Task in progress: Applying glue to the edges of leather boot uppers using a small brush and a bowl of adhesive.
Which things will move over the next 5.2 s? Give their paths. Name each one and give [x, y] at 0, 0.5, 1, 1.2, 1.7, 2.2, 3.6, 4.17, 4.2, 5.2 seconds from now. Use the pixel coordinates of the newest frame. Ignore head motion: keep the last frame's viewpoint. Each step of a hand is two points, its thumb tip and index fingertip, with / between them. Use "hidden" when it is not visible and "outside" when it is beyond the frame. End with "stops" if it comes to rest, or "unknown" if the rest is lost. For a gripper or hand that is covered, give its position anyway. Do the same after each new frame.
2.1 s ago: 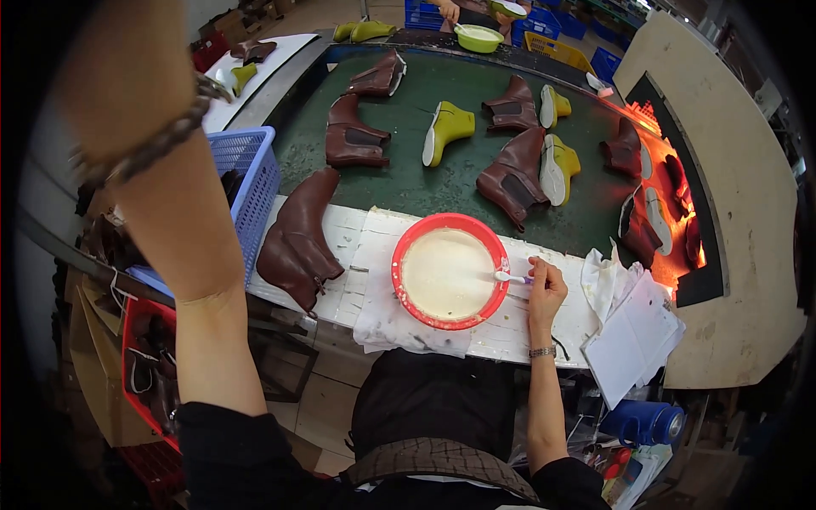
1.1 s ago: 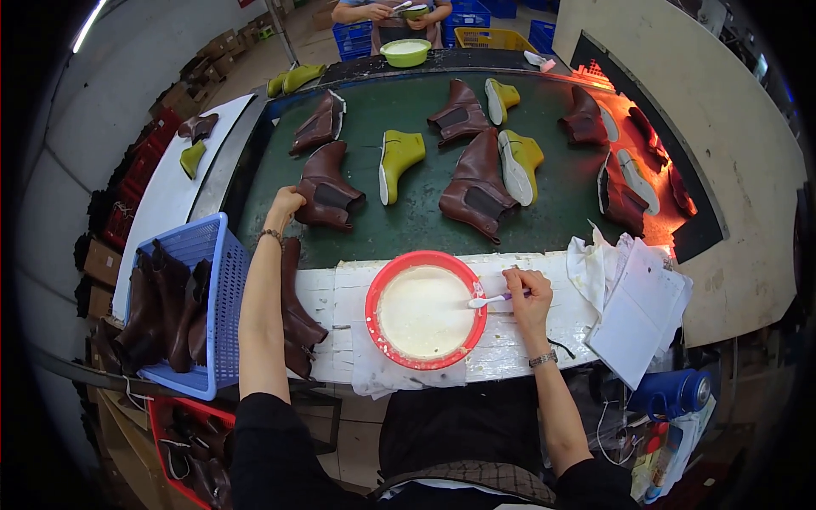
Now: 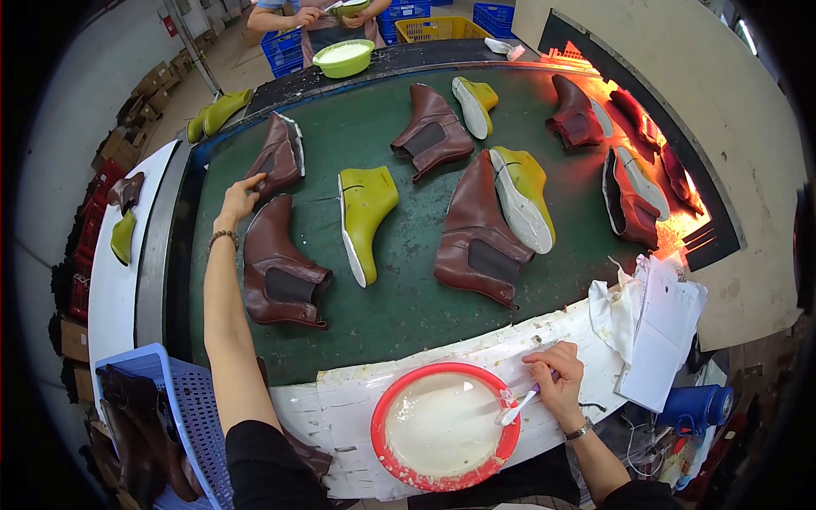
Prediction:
white and purple glue brush: [524, 402] [518, 392] [508, 376] [501, 379] [502, 370] [502, 370] [434, 480] outside outside outside
white cloth rag: [616, 310] [616, 310] [616, 310] [616, 310] [616, 310] [595, 310] [381, 504] outside outside outside
brown leather boot upper: [277, 158] [293, 151] [315, 171] stops
left hand: [254, 199]/[263, 172] [284, 175]/[298, 159] outside [312, 469]/[343, 471] [322, 428]/[339, 422] [325, 413]/[308, 408] [355, 499]/[376, 470] [343, 496]/[349, 505] [344, 491]/[351, 500] [374, 469]/[386, 480]
right hand: [534, 363]/[529, 361] [527, 358]/[524, 359] [520, 345]/[518, 350] [513, 349]/[509, 352] [543, 335]/[546, 328] [560, 329]/[563, 323] [449, 508]/[452, 501] outside outside outside

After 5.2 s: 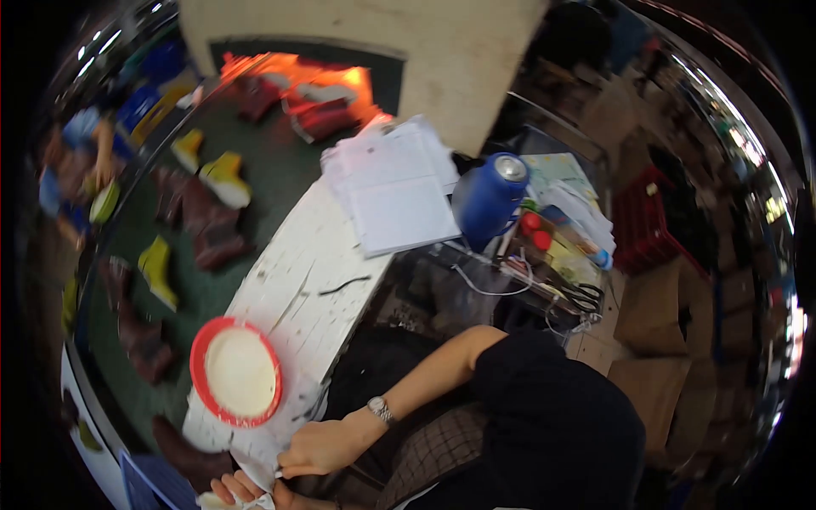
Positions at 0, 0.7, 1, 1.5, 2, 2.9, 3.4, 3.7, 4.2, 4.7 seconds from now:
white and purple glue brush: [277, 474] hidden hidden hidden [318, 218] [297, 238] [314, 243] [333, 246] [320, 229] [289, 223]
white cloth rag: [242, 501] [255, 449] [264, 418] [281, 368] [310, 249] [291, 264] stops
brown leather boot upper: [191, 456] [191, 456] [191, 456] [191, 456] [191, 456] [202, 454] [104, 377] [98, 360] [101, 350] [106, 350]
left hand: [186, 403]/[199, 410] [146, 320]/[152, 321] [131, 372]/[134, 369] [282, 393]/[279, 363] [259, 410]/[263, 393] [219, 472]/[220, 467] [115, 391]/[100, 392] [107, 383]/[94, 375] [106, 349]/[101, 343] outside
right hand: [291, 477]/[299, 474] [270, 460]/[295, 465] [280, 462]/[309, 471] [304, 395]/[286, 359] [329, 260]/[321, 220] [299, 266]/[310, 271] [312, 267]/[322, 275] [327, 267]/[336, 272] [318, 249]/[330, 258] [298, 246]/[298, 247]

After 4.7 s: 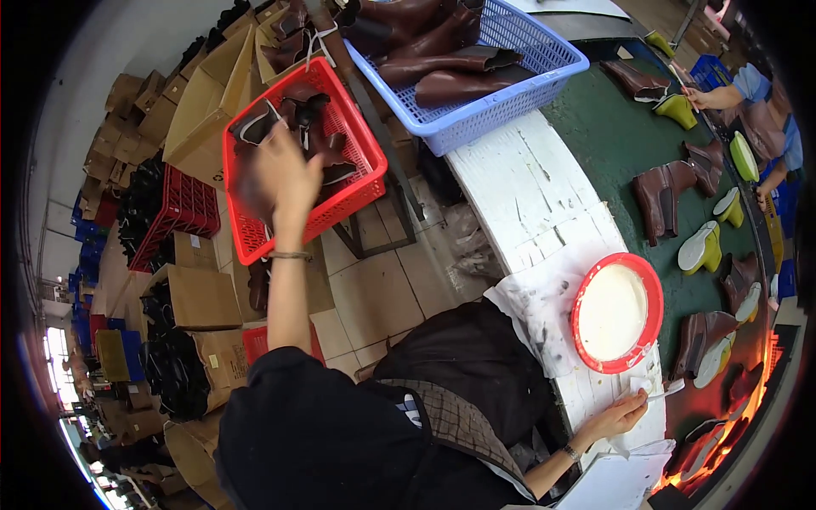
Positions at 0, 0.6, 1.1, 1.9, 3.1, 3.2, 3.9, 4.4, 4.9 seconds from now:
white and purple glue brush: [660, 394] [660, 388] [628, 345] [635, 313] [635, 345] [634, 351] [670, 327] [613, 348] [629, 342]
brown leather boot upper: [255, 185] [299, 126] [545, 211] [516, 301] [550, 217] [547, 212] [603, 275] [640, 222] [635, 232]
left hand: [313, 153]/[284, 122] [182, 156]/[179, 134] [549, 197]/[563, 209] [566, 310]/[572, 300] [491, 261]/[553, 188] [492, 240]/[548, 192] [534, 310]/[590, 281] [598, 269]/[635, 216] [588, 274]/[624, 232]
right hand: [644, 396]/[641, 389] [639, 397]/[641, 386] [632, 362]/[636, 359] [642, 342]/[652, 331] [637, 367]/[639, 367] [631, 372]/[632, 372] [664, 353]/[672, 347] [617, 368]/[633, 362] [624, 366]/[635, 359]

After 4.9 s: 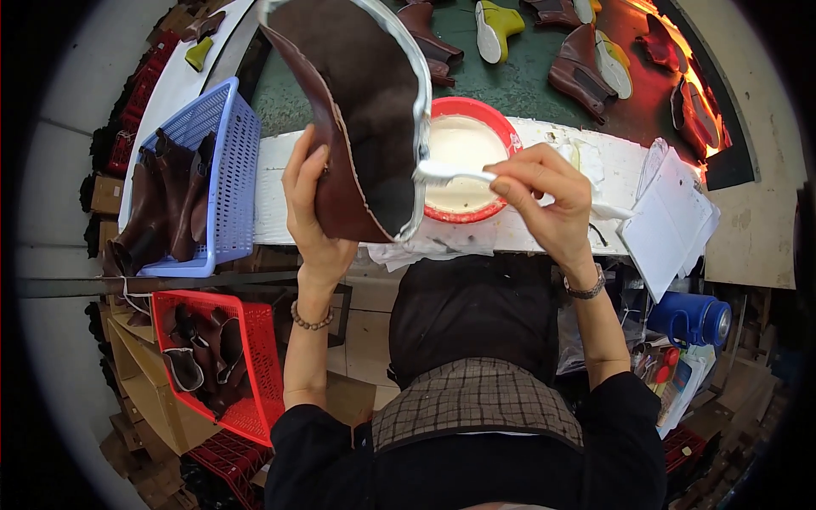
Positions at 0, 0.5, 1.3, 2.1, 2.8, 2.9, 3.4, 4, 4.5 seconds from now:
white and purple glue brush: [464, 173] [505, 165] [471, 174] [397, 176] [551, 118] [552, 118] [556, 121] [543, 117] [554, 107]
brown leather boot upper: [357, 121] [330, 211] [374, 258] [455, 260] [278, 80] [285, 65] [306, 76] stops
brown leather boot upper: hidden hidden hidden hidden [192, 191] [192, 191] [192, 191] [174, 172] [310, 160]
left hand: [371, 191]/[321, 151] [300, 285]/[315, 235] [301, 312]/[335, 273] [379, 303]/[418, 269] [269, 103]/[294, 87] [278, 80]/[299, 68] [326, 111]/[309, 94] [171, 168]/[165, 160] [271, 199]/[295, 181]
right hand: [490, 189]/[488, 173] [522, 163]/[525, 156] [502, 173]/[498, 161] [438, 154]/[431, 139] [554, 137]/[547, 133] [555, 140]/[550, 135] [558, 139]/[553, 135] [549, 135]/[544, 132] [556, 129]/[547, 124]

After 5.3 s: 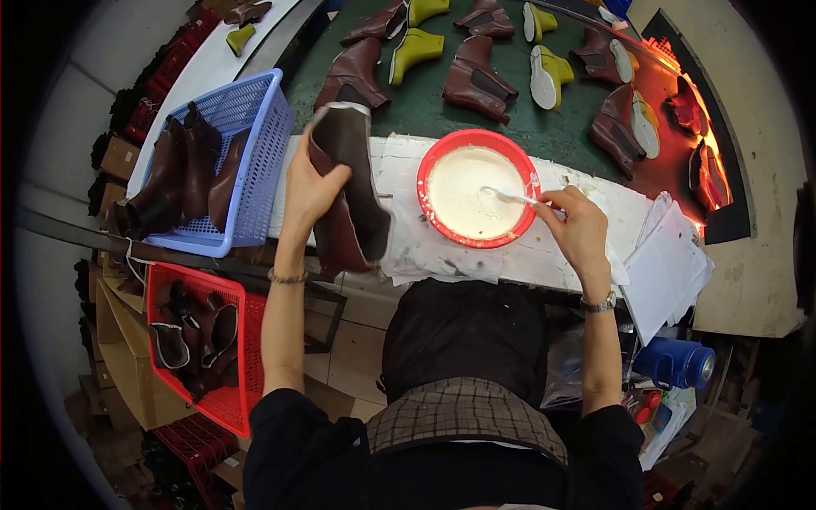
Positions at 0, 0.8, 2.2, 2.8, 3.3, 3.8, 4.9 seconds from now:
white and purple glue brush: [515, 199] [462, 213] [509, 192] [504, 177] [472, 245] [520, 194] [509, 196]
brown leather boot upper: [347, 191] [385, 207] [403, 172] [422, 159] [409, 132] [355, 195] [410, 249]
left hand: [338, 159]/[302, 120] [388, 184]/[379, 149] [378, 237]/[383, 184] [400, 222]/[375, 171] [395, 183]/[367, 143] [311, 240]/[309, 218] [351, 269]/[351, 247]
right hand: [539, 207]/[543, 201] [490, 213]/[492, 202] [523, 203]/[524, 190] [523, 191]/[524, 177] [495, 251]/[495, 236] [536, 195]/[541, 189] [531, 193]/[531, 184]

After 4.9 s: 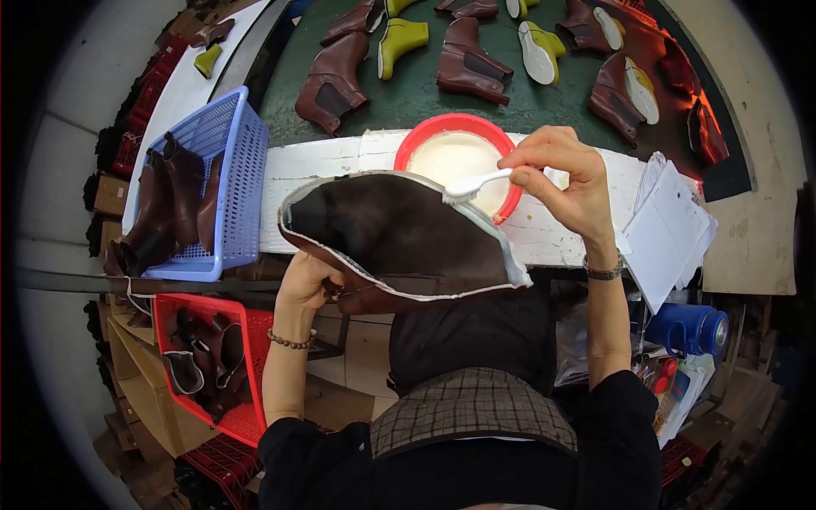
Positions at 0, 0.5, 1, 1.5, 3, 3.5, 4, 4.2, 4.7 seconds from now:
white and purple glue brush: [487, 178] [496, 180] [441, 180] [542, 128] [497, 153] [493, 150] [497, 153] [508, 165] [509, 169]
brown leather boot upper: [398, 245] [390, 239] [435, 274] [281, 203] hidden hidden hidden [367, 136] [367, 136]
left hand: [342, 274]/[339, 252] [343, 277]/[350, 256] [386, 290]/[407, 267] [309, 265]/[329, 223] [300, 82]/[292, 59] [360, 62]/[357, 36] [354, 62]/[348, 33] [265, 108]/[250, 84] [245, 136]/[235, 97]
right hand: [511, 172]/[509, 163] [519, 173]/[519, 161] [474, 164]/[471, 153] [551, 115]/[547, 130] [512, 140]/[508, 148] [509, 135]/[508, 153] [514, 141]/[511, 154] [523, 149]/[520, 150] [530, 153]/[524, 147]

